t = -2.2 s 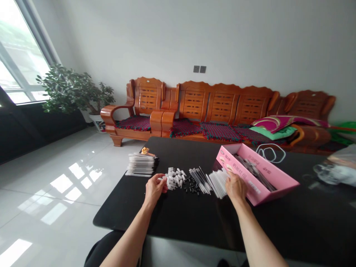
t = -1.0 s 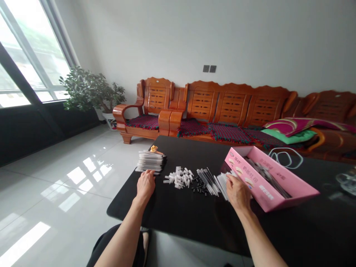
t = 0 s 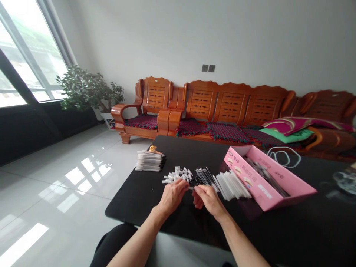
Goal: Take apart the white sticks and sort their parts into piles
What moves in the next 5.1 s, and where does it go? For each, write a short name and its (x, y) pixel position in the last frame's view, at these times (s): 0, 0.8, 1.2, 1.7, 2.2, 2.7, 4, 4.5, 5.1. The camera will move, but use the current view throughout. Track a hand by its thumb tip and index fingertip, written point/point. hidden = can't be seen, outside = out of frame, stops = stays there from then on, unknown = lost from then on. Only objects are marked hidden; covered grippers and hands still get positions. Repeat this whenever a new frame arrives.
white translucent pen barrel: (182, 186) (185, 183) (181, 183) (178, 182) (176, 181) (177, 181) (183, 177) (182, 175) (171, 172)
small white pen cap: (148, 185) (172, 172) (169, 171) (165, 172) (164, 170) (165, 171) (172, 169) (170, 168) (162, 167)
left hand: (187, 187)/(190, 188) (185, 179)/(189, 182) (180, 178)/(184, 182) (177, 179)/(181, 182) (175, 178)/(179, 182) (176, 178)/(180, 181) (183, 175)/(186, 176) (182, 174)/(184, 175) (174, 170)/(176, 172)
right hand: (197, 186)/(193, 195) (198, 187)/(194, 196) (194, 190)/(192, 197) (191, 191)/(189, 199) (189, 190)/(187, 197) (188, 190)/(188, 196) (196, 182)/(194, 189) (196, 180)/(193, 188) (210, 179)/(209, 182)

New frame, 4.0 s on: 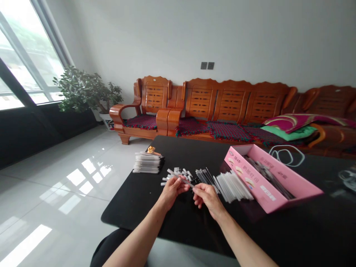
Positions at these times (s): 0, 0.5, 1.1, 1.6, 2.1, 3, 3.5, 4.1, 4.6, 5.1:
white translucent pen barrel: (181, 179) (180, 177) (169, 174) (175, 177) (177, 177) (187, 185) (188, 189) (188, 189) (190, 191) (193, 197)
small white pen cap: (170, 171) (168, 170) (159, 169) (165, 171) (166, 170) hidden hidden hidden hidden hidden
thin dark pen refill: hidden hidden hidden hidden (194, 188) (210, 185) hidden hidden hidden hidden
left hand: (182, 178)/(185, 178) (180, 177)/(183, 177) (173, 172)/(174, 174) (178, 175)/(180, 177) (178, 176)/(180, 177) (185, 182)/(186, 182) (182, 178)/(185, 179) (184, 180)/(186, 183) stops
right hand: (195, 185)/(193, 191) (195, 183)/(193, 191) (210, 181)/(209, 183) (206, 181)/(205, 180) (199, 189)/(198, 195) (213, 186)/(210, 192) (196, 193)/(191, 199) (193, 192)/(192, 201) (194, 192)/(191, 202) (194, 192)/(188, 202)

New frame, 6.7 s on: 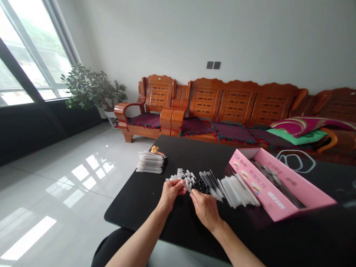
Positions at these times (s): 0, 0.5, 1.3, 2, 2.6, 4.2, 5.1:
white translucent pen barrel: (192, 194) (193, 194) (195, 202) (194, 198) (194, 195) (242, 185) hidden
small white pen cap: hidden hidden (186, 184) (187, 186) (186, 186) (169, 175) (169, 173)
left hand: (185, 181)/(186, 184) (187, 182)/(188, 184) (188, 183)/(193, 186) (187, 181)/(191, 185) (187, 179)/(190, 184) (173, 177)/(171, 171) unknown
right hand: (191, 193)/(191, 200) (193, 195)/(193, 204) (195, 194)/(186, 203) (193, 192)/(188, 202) (191, 191)/(190, 197) (243, 183)/(241, 179) (218, 213)/(215, 200)

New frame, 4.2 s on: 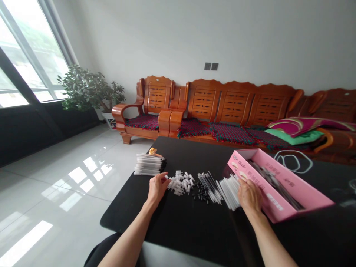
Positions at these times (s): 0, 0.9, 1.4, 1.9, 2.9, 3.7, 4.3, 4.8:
white translucent pen barrel: hidden hidden hidden hidden (149, 176) (156, 181) (183, 189) (185, 187)
right hand: (242, 185)/(239, 181) (216, 216)/(213, 203) (211, 203)/(205, 191) (209, 200)/(206, 188) (205, 201)/(202, 189) (189, 193)/(185, 190) (199, 196)/(195, 195) (197, 199)/(193, 196)

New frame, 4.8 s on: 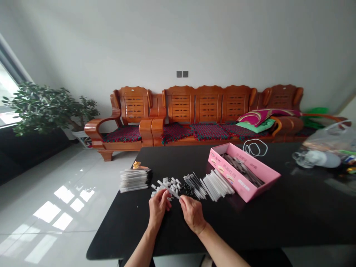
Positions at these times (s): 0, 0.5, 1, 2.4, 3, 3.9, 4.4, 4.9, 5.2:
white translucent pen barrel: (171, 192) (166, 192) (165, 191) (165, 191) (165, 192) (165, 192) (162, 184) stops
left hand: (169, 192)/(171, 194) (166, 190)/(169, 192) (166, 191)/(169, 189) (166, 189)/(169, 191) (166, 190)/(169, 191) (166, 190)/(169, 192) (166, 183)/(169, 186) stops
right hand: (183, 200)/(180, 199) (182, 200)/(179, 197) (182, 199)/(179, 196) (182, 200)/(179, 197) (181, 200)/(179, 197) (181, 200)/(179, 199) (183, 197)/(182, 196) (187, 186)/(186, 185) (182, 191)/(180, 192)

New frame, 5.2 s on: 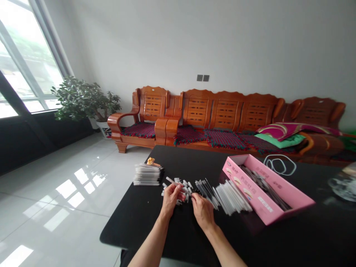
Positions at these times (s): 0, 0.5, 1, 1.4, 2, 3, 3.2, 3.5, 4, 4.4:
white translucent pen barrel: (177, 185) (170, 183) (174, 184) (182, 187) (194, 199) (205, 204) (222, 197) (241, 191) (235, 192) (233, 194)
small white pen cap: (169, 179) (162, 178) (166, 178) (176, 177) (187, 186) (175, 176) (177, 181) (176, 182) hidden hidden
thin dark pen refill: (190, 195) (218, 191) (209, 184) hidden hidden hidden hidden hidden hidden hidden
left hand: (180, 186)/(182, 187) (175, 184)/(177, 185) (179, 185)/(181, 186) (184, 185)/(186, 185) (189, 184)/(193, 187) (178, 175)/(180, 178) (179, 181)/(179, 181) (178, 186)/(176, 182) (177, 187)/(178, 184) (177, 188)/(180, 185)
right hand: (194, 197)/(191, 197) (222, 195)/(222, 199) (208, 191)/(206, 194) (192, 196)/(191, 203) (195, 193)/(190, 201) (198, 196)/(197, 204) (217, 193)/(215, 195) (242, 189)/(239, 185) (233, 183)/(232, 184) (227, 181)/(229, 181)

